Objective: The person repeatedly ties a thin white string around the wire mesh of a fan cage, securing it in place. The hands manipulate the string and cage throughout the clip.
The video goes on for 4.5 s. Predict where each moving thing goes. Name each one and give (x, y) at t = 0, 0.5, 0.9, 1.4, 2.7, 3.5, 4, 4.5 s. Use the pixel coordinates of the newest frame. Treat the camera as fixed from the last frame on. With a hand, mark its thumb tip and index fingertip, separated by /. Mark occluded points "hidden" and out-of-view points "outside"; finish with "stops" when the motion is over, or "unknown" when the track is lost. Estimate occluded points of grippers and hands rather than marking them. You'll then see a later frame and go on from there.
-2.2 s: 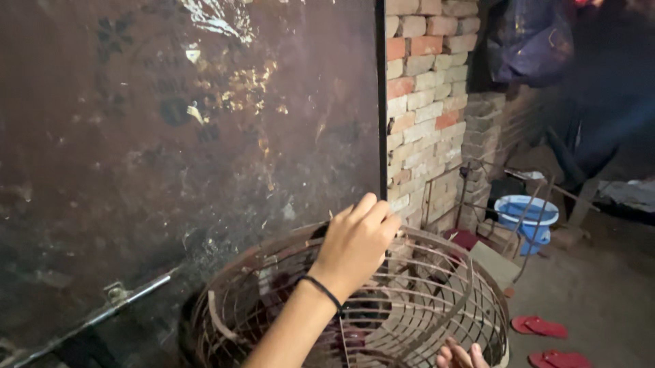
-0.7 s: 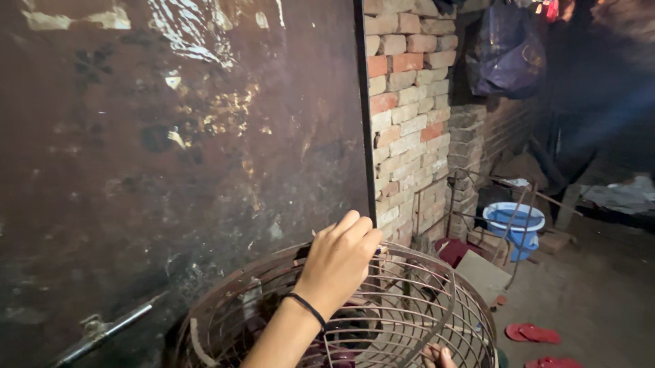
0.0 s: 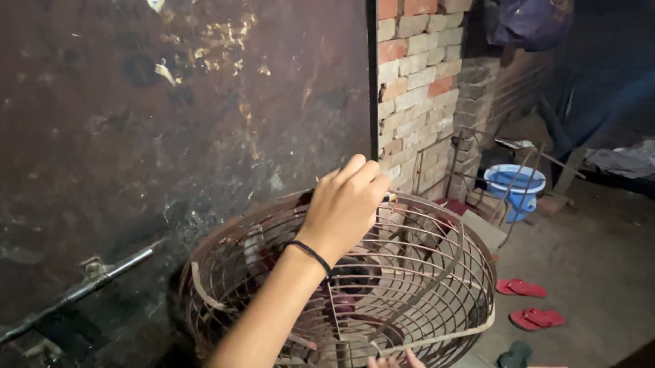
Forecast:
left hand: (372, 192)/(378, 191) (371, 189)/(378, 193) (386, 189)/(381, 190) (389, 190)/(381, 190) (378, 199)/(381, 199) (375, 195)/(379, 194) (376, 196)/(380, 194) (375, 191)/(389, 180)
right hand: (399, 323)/(375, 338) (408, 330)/(380, 320) (405, 321)/(387, 319) (409, 325)/(394, 328) (446, 301)/(434, 331) (399, 195)/(389, 193) (399, 193)/(393, 188) (401, 195)/(393, 190)

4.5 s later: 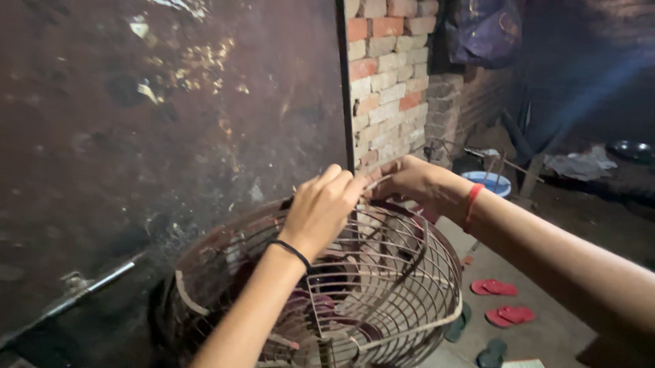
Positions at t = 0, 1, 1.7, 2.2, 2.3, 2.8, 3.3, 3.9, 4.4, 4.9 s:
left hand: (348, 193)/(360, 181) (354, 196)/(352, 197) (351, 196)/(357, 196) (357, 194)/(357, 195) (357, 195)/(354, 197) (353, 195)/(355, 196) (353, 195)/(354, 196) (353, 195)/(353, 197) (348, 196)/(353, 196) (344, 195)/(347, 197)

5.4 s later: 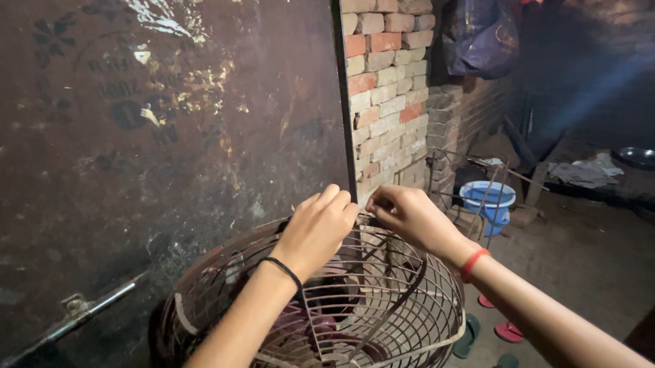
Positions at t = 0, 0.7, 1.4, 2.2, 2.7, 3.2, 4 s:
thin white string: (364, 214) (364, 224) (366, 224) (365, 220) (359, 222) stops
round wire fan cage: (319, 304) (314, 303) (319, 300) (314, 285) (314, 292) (313, 297) (318, 299)
left hand: (341, 221)/(346, 219) (341, 224)/(339, 223) (345, 218)/(344, 216) (338, 221)/(345, 215) (335, 223)/(339, 222) (343, 221)/(347, 216) (349, 239)/(350, 218)
right hand: (372, 210)/(374, 204) (384, 240)/(375, 221) (383, 240)/(375, 222) (380, 234)/(373, 217) (440, 258)/(441, 255) (415, 280)/(414, 261) (417, 271)/(412, 260)

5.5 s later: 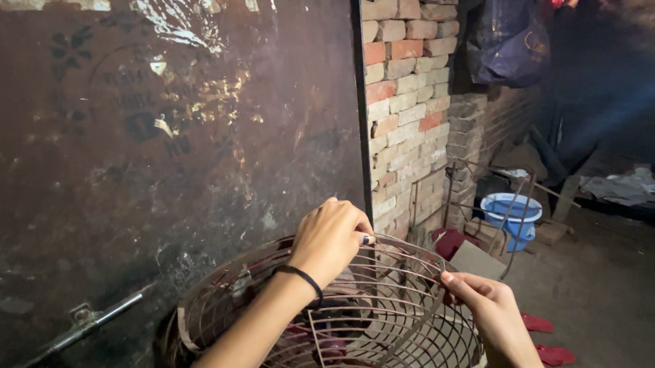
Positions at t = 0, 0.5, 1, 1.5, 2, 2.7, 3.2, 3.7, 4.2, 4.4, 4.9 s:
left hand: (366, 236)/(366, 237) (365, 236)/(369, 232) (366, 237)/(367, 234) (356, 235)/(369, 233) (353, 238)/(369, 235) (355, 238)/(370, 233) (356, 241)/(362, 236) stops
right hand: (449, 278)/(441, 286) (448, 278)/(439, 285) (453, 277)/(442, 288) (444, 273)/(445, 283) (394, 238)/(391, 234) (393, 244)/(392, 236) (389, 255)/(387, 233) (391, 253)/(387, 239) (402, 256)/(389, 231) (398, 255)/(391, 232) (397, 258)/(391, 237)

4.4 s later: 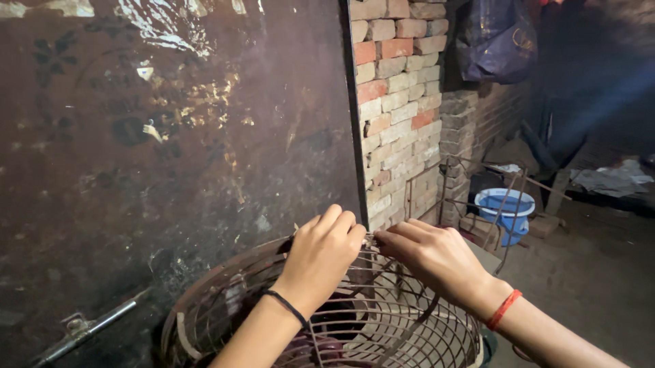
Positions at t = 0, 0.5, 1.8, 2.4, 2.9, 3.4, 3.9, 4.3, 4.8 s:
left hand: (351, 241)/(352, 240) (351, 241)/(356, 237) (350, 242)/(350, 238) (350, 241)/(353, 236) (349, 243)/(355, 236) (349, 245)/(354, 234) (353, 239)/(353, 234) (351, 236)/(352, 232) (352, 238)/(357, 211)
right hand: (390, 256)/(381, 234) (388, 259)/(382, 238) (382, 250)/(380, 236) (383, 248)/(382, 236) (382, 249)/(380, 234) (380, 246)/(377, 228) (375, 243)/(372, 232) (378, 242)/(374, 231) (383, 245)/(379, 233)

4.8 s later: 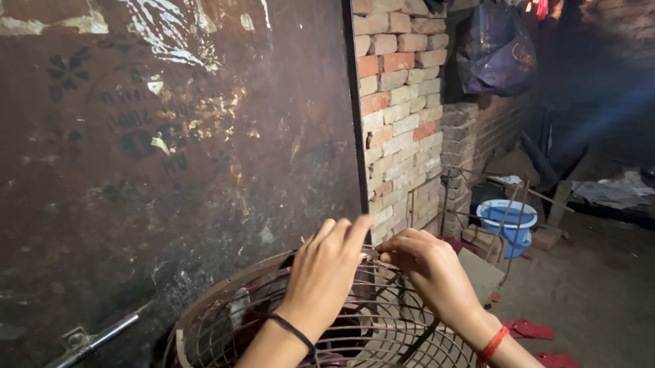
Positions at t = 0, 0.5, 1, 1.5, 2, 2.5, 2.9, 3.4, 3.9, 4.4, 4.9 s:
round wire fan cage: (333, 330) (332, 332) (329, 331) (326, 331) (327, 339) (328, 347) (329, 349) (330, 347) stops
left hand: (358, 252)/(363, 225) (363, 253)/(366, 249) (355, 252)/(364, 252) (358, 253)/(364, 253) (363, 251)/(370, 250) (361, 249)/(368, 241) (357, 247)/(363, 252) stops
right hand: (389, 260)/(385, 247) (384, 255)/(387, 248) (395, 245)/(390, 253) (373, 248)/(383, 265) (381, 248)/(376, 252) (379, 245)/(384, 249) (376, 235)/(384, 236) (386, 243)/(384, 245) (384, 251)/(378, 252) (383, 253)/(379, 255) (387, 284)/(377, 250)

